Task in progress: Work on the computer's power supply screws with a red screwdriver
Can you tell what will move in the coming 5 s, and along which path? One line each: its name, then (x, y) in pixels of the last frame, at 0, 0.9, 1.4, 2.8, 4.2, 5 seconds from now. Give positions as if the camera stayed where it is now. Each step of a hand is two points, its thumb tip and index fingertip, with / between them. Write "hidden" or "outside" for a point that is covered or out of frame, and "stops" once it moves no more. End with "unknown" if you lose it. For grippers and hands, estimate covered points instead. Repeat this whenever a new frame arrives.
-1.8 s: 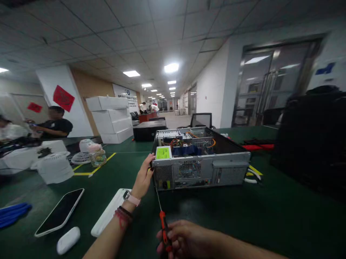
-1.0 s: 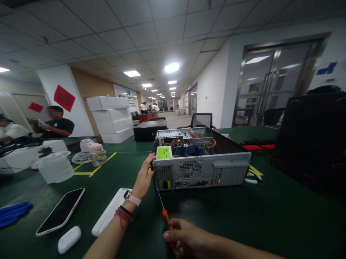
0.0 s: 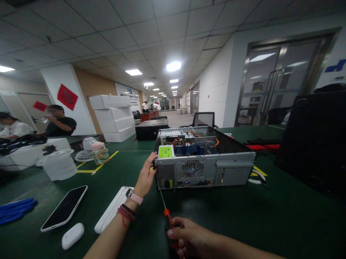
right hand: (168, 234)/(169, 227) (170, 234)/(167, 230) (170, 233)/(164, 231) (168, 230)/(165, 230) (167, 229)/(165, 232) (167, 228)/(168, 233)

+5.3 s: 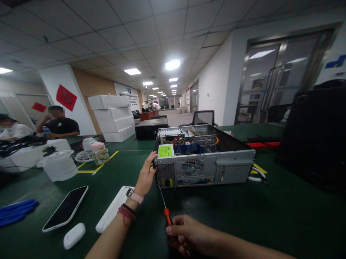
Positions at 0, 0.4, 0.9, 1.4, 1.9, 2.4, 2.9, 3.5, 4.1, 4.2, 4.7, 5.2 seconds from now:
red and black screwdriver: (168, 217) (168, 217) (167, 218) (168, 216) (169, 217) (169, 216) (169, 217) (184, 217) (185, 219) (185, 219) stops
right hand: (166, 230)/(170, 227) (169, 233)/(168, 228) (171, 235)/(168, 230) (168, 234)/(170, 227) (168, 236)/(170, 227) (170, 233)/(169, 227) (171, 234)/(168, 230) (190, 235)/(185, 230) (189, 236)/(185, 232) (188, 235)/(185, 232) (187, 233)/(186, 227) (190, 227)/(187, 227)

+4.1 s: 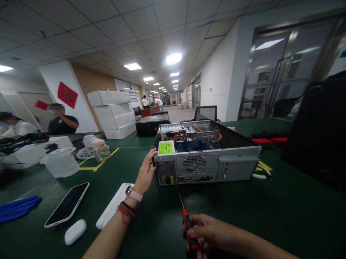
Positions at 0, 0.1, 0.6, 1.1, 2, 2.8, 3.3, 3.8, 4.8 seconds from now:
right hand: (189, 234)/(185, 230) (189, 234)/(186, 229) (187, 231)/(187, 224) (191, 225)/(188, 225) (189, 229)/(188, 224) (195, 227)/(181, 226) (190, 222)/(187, 225) (189, 222)/(190, 223) (194, 232)/(184, 223)

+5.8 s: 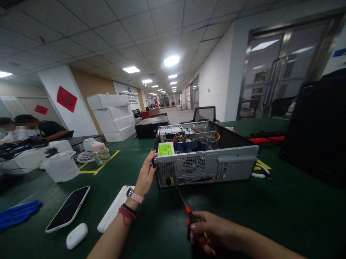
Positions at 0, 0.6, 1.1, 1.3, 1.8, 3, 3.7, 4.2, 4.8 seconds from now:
right hand: (191, 228)/(189, 224) (193, 227)/(187, 223) (190, 224)/(192, 226) (191, 222)/(191, 224) (196, 227)/(187, 226) (199, 231)/(186, 226) (192, 234)/(187, 222) stops

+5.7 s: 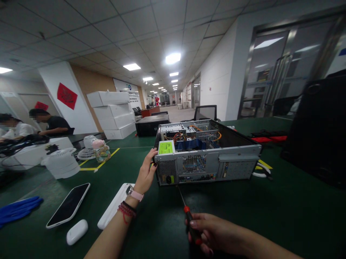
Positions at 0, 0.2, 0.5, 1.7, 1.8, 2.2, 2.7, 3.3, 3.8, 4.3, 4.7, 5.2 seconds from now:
left hand: (155, 163)/(157, 152) (155, 163)/(157, 152) (155, 163)/(157, 152) (155, 163)/(158, 153) (155, 163)/(158, 153) (156, 164)/(158, 153) (155, 162)/(158, 153) (142, 185)/(148, 177) unknown
right hand: (192, 222)/(188, 221) (191, 223)/(190, 221) (192, 224)/(186, 221) (190, 220)/(186, 221) (192, 222)/(185, 222) (194, 226)/(183, 225) (193, 223)/(182, 223) (187, 218)/(188, 217) (193, 216)/(196, 213) (191, 229)/(194, 216) (193, 224)/(196, 210) (197, 222)/(194, 214)

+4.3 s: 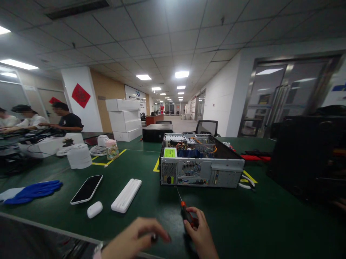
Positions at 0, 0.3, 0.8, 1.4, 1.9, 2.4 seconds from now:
right hand: (184, 220)/(187, 212) (186, 215)/(189, 207) (189, 216)/(187, 212) (187, 227)/(184, 210) (190, 215)/(192, 209) (190, 214)/(191, 213)

